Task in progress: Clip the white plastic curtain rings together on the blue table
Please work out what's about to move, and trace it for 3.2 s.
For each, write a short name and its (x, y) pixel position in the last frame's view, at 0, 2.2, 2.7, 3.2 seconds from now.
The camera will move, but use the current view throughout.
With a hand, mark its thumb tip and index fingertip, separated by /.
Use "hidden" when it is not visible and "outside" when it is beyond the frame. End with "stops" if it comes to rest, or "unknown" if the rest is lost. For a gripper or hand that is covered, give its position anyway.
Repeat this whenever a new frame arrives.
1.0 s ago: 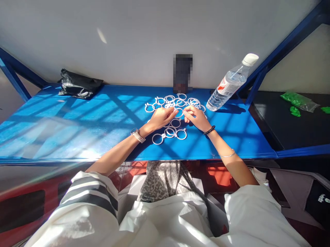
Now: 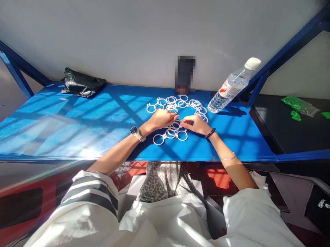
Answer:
linked pair of white curtain rings: (174, 121) (160, 123) stops
white plastic curtain ring: (151, 108) (151, 108) (151, 109) (151, 100)
left hand: (177, 116)/(170, 121) (147, 104)/(144, 107) (148, 107)/(146, 110) (151, 103)/(152, 103)

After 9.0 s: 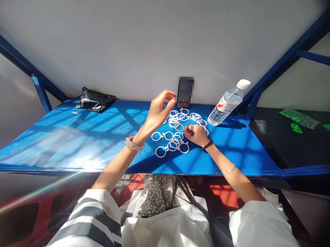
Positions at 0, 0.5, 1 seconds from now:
left hand: (177, 105)/(176, 100) (183, 136)/(186, 125) (182, 135)/(183, 127)

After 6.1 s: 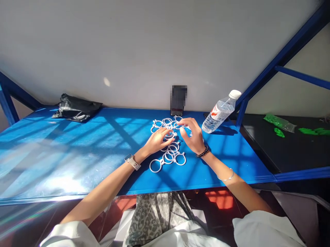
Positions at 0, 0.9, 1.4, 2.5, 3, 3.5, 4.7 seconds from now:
white plastic curtain ring: (169, 134) (169, 135) (169, 135) (168, 135) (170, 137) (169, 138) (170, 143)
white plastic curtain ring: hidden (179, 136) (179, 137) (179, 135) (179, 136) (178, 137) (178, 143)
left hand: (174, 139)/(173, 133) (174, 140)/(174, 133) (173, 139)/(174, 131) (174, 138)/(175, 134) (174, 136)/(172, 142) (174, 133)/(173, 143) (176, 138)/(171, 157)
right hand: (180, 128)/(176, 123) (175, 136)/(175, 137) (174, 136)/(175, 138) (176, 134)/(176, 137) (176, 135)/(177, 138) (176, 134)/(176, 138) (177, 140)/(177, 148)

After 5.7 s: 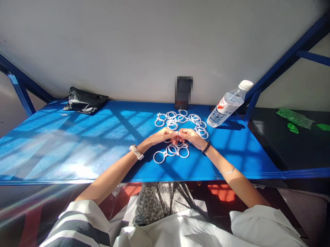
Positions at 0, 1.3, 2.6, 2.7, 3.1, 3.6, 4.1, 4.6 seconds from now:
white plastic curtain ring: (174, 135) (174, 135) (172, 129) (172, 128) (172, 126) (172, 128) (171, 128) hidden
white plastic curtain ring: (182, 136) (182, 135) (181, 131) (181, 129) (180, 127) (181, 128) stops
left hand: (180, 132)/(175, 146) (180, 133)/(176, 144) (181, 135)/(178, 130) (181, 134)/(179, 128) (180, 134)/(177, 121) (181, 133)/(180, 126) (179, 131)/(179, 128) (176, 132)/(177, 132)
right hand: (178, 133)/(178, 139) (180, 132)/(178, 137) (178, 133)/(178, 132) (178, 132)/(177, 131) (179, 131)/(176, 123) (179, 132)/(176, 122) (180, 131)/(178, 121) (180, 131)/(178, 123)

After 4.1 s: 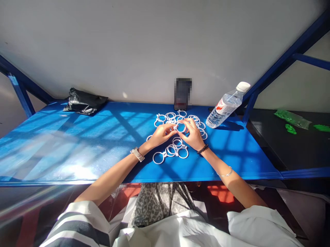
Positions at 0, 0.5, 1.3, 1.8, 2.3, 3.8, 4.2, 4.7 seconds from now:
left hand: (178, 131)/(178, 129) (176, 133)/(176, 133) (173, 130)/(175, 131) stops

